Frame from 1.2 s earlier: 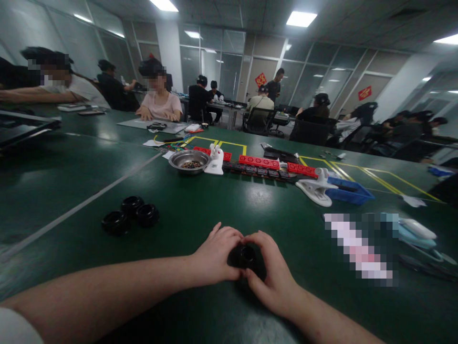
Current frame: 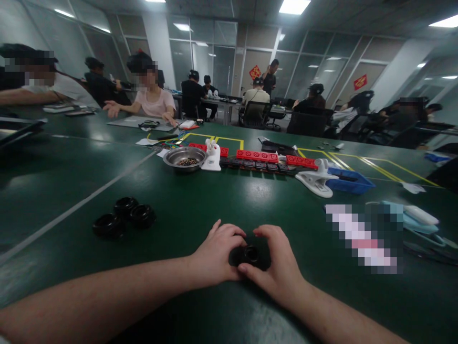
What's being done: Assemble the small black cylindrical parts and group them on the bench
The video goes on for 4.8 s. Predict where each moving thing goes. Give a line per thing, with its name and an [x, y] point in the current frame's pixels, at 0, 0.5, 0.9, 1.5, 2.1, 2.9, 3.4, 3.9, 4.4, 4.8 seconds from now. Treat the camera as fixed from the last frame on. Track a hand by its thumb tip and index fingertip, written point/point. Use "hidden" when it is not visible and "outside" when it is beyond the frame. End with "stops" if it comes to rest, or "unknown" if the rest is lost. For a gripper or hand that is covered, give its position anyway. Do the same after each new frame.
right hand: [243, 261]/[253, 237] [249, 261]/[250, 236] [254, 269]/[247, 239] [249, 262]/[253, 238] [248, 262]/[252, 239] [255, 271]/[247, 239] [256, 267]/[248, 239] [257, 269]/[249, 238] [256, 268]/[249, 238] [257, 270]/[246, 244]

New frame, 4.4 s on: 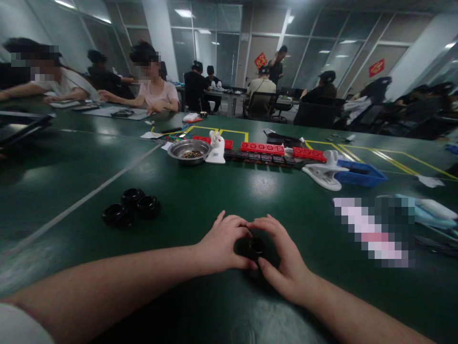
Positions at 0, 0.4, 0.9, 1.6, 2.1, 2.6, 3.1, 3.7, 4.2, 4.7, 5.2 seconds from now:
black threaded cylindrical part: [256, 247] [257, 248] [256, 247] [257, 245] [256, 246] [254, 244] [256, 246] [258, 242] [257, 242] [257, 241] [252, 235]
left hand: [255, 269]/[253, 242] [255, 270]/[254, 239] [254, 268]/[255, 240] [253, 268]/[251, 244] [254, 268]/[251, 245] [255, 268]/[250, 243] [251, 265]/[252, 242] [251, 263]/[251, 242] [252, 264]/[252, 244] [252, 264]/[252, 244] [247, 254]/[243, 238]
right hand: [261, 257]/[254, 228] [262, 259]/[251, 234] [261, 257]/[252, 232] [252, 252]/[256, 226] [254, 251]/[259, 227] [254, 247]/[256, 230] [256, 253]/[257, 228] [255, 246]/[258, 229] [255, 245]/[262, 225] [256, 244]/[258, 230] [256, 241]/[260, 228]

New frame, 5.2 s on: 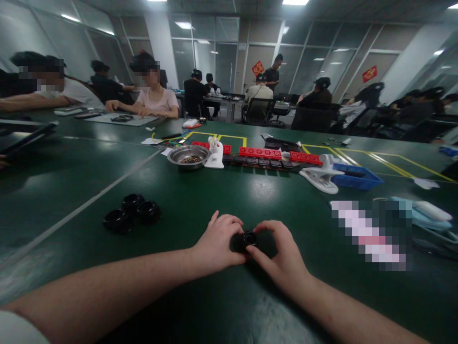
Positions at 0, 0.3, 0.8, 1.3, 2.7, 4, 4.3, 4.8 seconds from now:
right hand: [254, 245]/[257, 232] [253, 249]/[257, 223] [253, 251]/[256, 224] [255, 248]/[257, 223] [256, 251]/[253, 224] [256, 247]/[255, 224] [255, 249]/[256, 219] [254, 247]/[257, 221]

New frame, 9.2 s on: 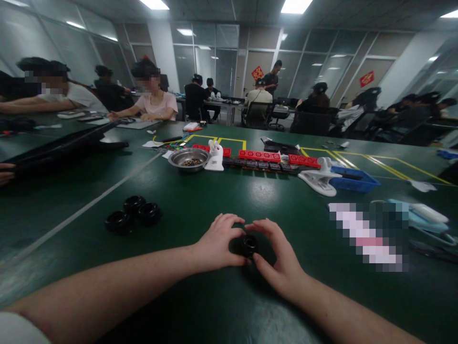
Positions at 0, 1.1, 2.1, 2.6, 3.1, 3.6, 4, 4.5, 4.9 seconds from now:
right hand: [257, 251]/[254, 225] [256, 254]/[252, 225] [255, 250]/[253, 224] [253, 250]/[255, 224] [255, 249]/[255, 225] [254, 253]/[253, 227] [253, 257]/[250, 226] [255, 254]/[252, 223] [253, 257]/[247, 233]

